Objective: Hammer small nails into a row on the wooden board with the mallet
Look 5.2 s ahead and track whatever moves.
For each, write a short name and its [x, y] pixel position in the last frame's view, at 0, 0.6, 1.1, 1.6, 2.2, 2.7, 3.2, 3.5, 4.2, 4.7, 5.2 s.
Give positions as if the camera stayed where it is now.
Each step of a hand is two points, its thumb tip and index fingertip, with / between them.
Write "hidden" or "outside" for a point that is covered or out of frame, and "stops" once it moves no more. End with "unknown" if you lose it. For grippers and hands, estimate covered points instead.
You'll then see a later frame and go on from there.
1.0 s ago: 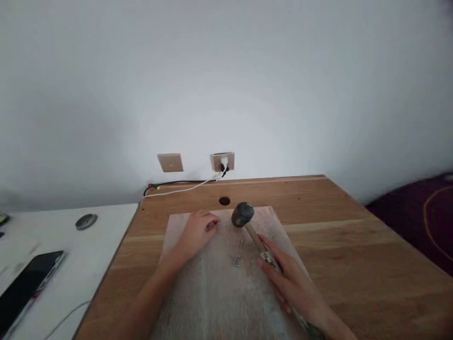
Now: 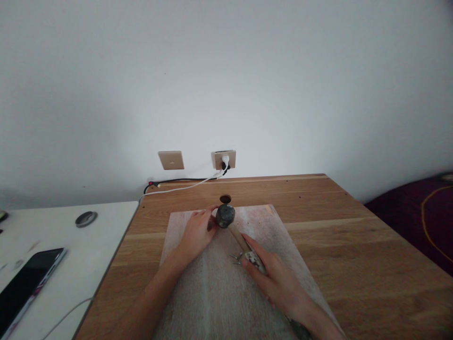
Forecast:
black-headed mallet with wooden handle: [246, 248] [278, 245] [270, 250] [270, 250] [257, 246] [277, 246] [286, 249] [284, 252] [266, 247] [265, 247] [284, 250]
left hand: [211, 225]/[220, 208] [240, 240]/[248, 235] [222, 222]/[229, 222] [225, 225]/[231, 225] [220, 226]/[228, 207] [239, 257]/[245, 249] [232, 220]/[237, 221] [232, 223]/[237, 225] [231, 223]/[237, 207] [228, 236]/[236, 232] [233, 254]/[243, 257]
right hand: [244, 258]/[239, 236] [274, 255]/[273, 235] [269, 259]/[266, 239] [266, 252]/[260, 240] [252, 249]/[247, 247] [271, 248]/[264, 239] [280, 251]/[273, 242] [278, 253]/[272, 242] [262, 249]/[253, 239] [260, 248]/[253, 239] [278, 249]/[270, 241]

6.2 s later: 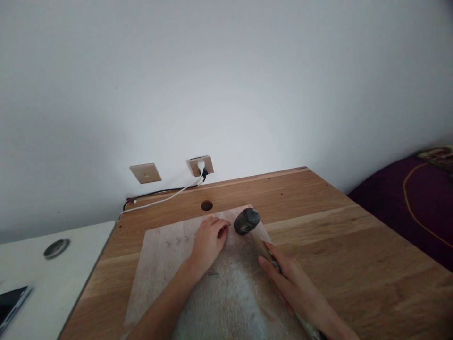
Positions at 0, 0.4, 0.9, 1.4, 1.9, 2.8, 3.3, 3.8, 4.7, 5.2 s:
black-headed mallet with wooden handle: [267, 254] [261, 252] [256, 254] [281, 252] [288, 254] [267, 251] [276, 256] [260, 281] [270, 296] [270, 296]
pale wooden board: [209, 280] [209, 280] [209, 280] [209, 280] [209, 280] [209, 280] [209, 280] [209, 280] [272, 272] [332, 254]
small metal nail: [228, 227] [227, 227] [235, 232] stops
small metal nail: hidden hidden hidden [234, 240] [239, 223] [235, 226] [257, 226] [321, 225] stops
left hand: [224, 229]/[231, 227] [224, 229]/[227, 211] [214, 253]/[224, 241] [229, 243]/[237, 243] [234, 227]/[241, 226] [232, 228]/[235, 209] [233, 229]/[237, 212] [199, 322]/[218, 311] [216, 316]/[223, 295] [298, 297]/[291, 269]
right hand: [260, 254]/[255, 244] [255, 254]/[250, 242] [251, 257]/[246, 245] [273, 254]/[266, 243] [280, 255]/[272, 247] [261, 251]/[256, 241] [272, 253]/[274, 233] [258, 276]/[250, 264] [349, 287]/[340, 261] [437, 266]/[421, 252]

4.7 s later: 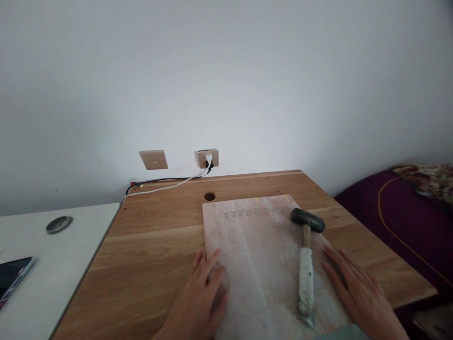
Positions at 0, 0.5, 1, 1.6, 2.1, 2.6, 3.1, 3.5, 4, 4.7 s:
pale wooden board: [265, 257] [317, 244] [294, 245] [220, 269] [221, 267] stops
small metal nail: [276, 209] [276, 209] [276, 209] [276, 209] [276, 209] [248, 219] hidden hidden hidden hidden
left hand: [217, 290]/[224, 273] [289, 275]/[284, 253] [262, 269]/[261, 251] [164, 322]/[174, 300] [177, 298]/[184, 279] [186, 225]/[192, 228] [196, 226]/[201, 230] [200, 220]/[205, 224] [206, 221]/[211, 225] [208, 225]/[213, 228]
right hand: [328, 271]/[324, 250] [397, 255]/[387, 245] [376, 266]/[352, 255] [295, 286]/[273, 266] [279, 285]/[258, 273] [255, 212]/[252, 217] [247, 217]/[244, 223] [237, 216]/[236, 224] [226, 220]/[223, 227] [218, 221]/[214, 228]

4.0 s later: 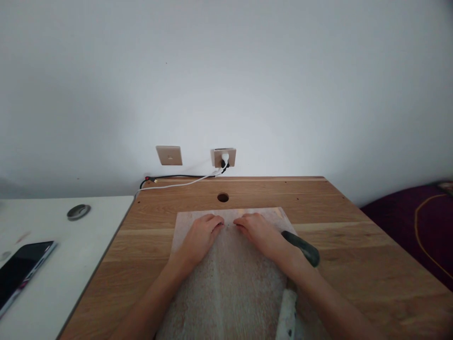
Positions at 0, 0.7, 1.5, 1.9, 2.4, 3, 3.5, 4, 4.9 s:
pale wooden board: [235, 272] [235, 272] [235, 272] [235, 272] [235, 275] [181, 281] [162, 273] [165, 268] [149, 274]
bunch of small nails: hidden [224, 225] [224, 252] [238, 257] [223, 256] stops
left hand: [219, 224]/[224, 228] [221, 228]/[226, 231] [228, 232]/[232, 239] [236, 240]/[245, 237] [163, 303]/[166, 278] [88, 299]/[92, 297] [70, 286]/[71, 290] [77, 273]/[79, 279] [59, 285]/[54, 279]
right hand: [240, 225]/[235, 231] [231, 225]/[226, 231] [233, 250]/[221, 253] [294, 273]/[281, 272] [322, 302]/[315, 288] [259, 297]/[253, 279] [236, 282]/[232, 270] [235, 278]/[232, 265] [209, 306]/[200, 285]

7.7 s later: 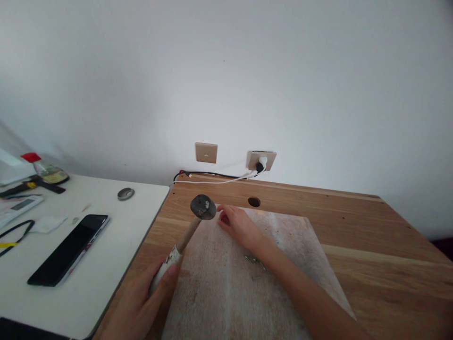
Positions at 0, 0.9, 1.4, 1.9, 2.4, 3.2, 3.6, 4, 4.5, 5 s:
black-headed mallet with wooden handle: [180, 246] [188, 244] [188, 246] [205, 243] [195, 245] [191, 243] [194, 246] [195, 246] [211, 246] [207, 246]
small metal nail: [219, 219] [228, 220] [227, 222] [245, 225] [264, 230] [230, 220] [234, 221] [233, 220] hidden hidden
left hand: [173, 267]/[177, 260] [182, 264]/[186, 262] [184, 267]/[187, 269] [196, 262]/[197, 264] [192, 264]/[195, 265] [187, 262]/[188, 267] [189, 264]/[192, 266] [190, 265]/[194, 261] [202, 263]/[202, 264] [205, 265]/[202, 268]
right hand: [220, 221]/[214, 213] [232, 220]/[226, 221] [230, 222]/[223, 222] [254, 213]/[247, 207] [274, 238]/[266, 237] [240, 224]/[232, 226] [240, 224]/[231, 222] [238, 224]/[230, 219] [255, 227]/[248, 215] [255, 262]/[254, 264]

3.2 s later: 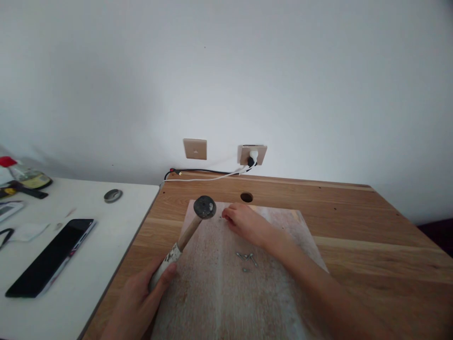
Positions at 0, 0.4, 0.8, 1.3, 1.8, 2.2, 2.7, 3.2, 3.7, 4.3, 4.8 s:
black-headed mallet with wooden handle: [181, 244] [185, 246] [186, 247] [204, 245] [199, 246] [196, 245] [195, 246] [207, 243] stops
small metal nail: hidden hidden hidden hidden [241, 255] [239, 220] [234, 221] [236, 221] hidden hidden hidden
small metal nail: hidden hidden hidden hidden hidden hidden hidden hidden [249, 261] [246, 218] [246, 219]
left hand: [175, 264]/[179, 268] [177, 266]/[183, 268] [179, 266]/[184, 262] [192, 264]/[194, 264] [194, 266]/[193, 268] [192, 265]/[192, 266] [188, 266]/[190, 267] [202, 262]/[203, 267] [204, 262]/[205, 266] [202, 265]/[202, 263] [203, 266]/[203, 262]
right hand: [232, 221]/[224, 224] [232, 221]/[223, 219] [230, 221]/[222, 216] [247, 223]/[240, 212] [247, 259]/[246, 261] [245, 221]/[240, 223] [239, 220]/[234, 225] [239, 223]/[236, 211] [254, 262]/[251, 264] [253, 222]/[245, 219] [250, 222]/[241, 217]

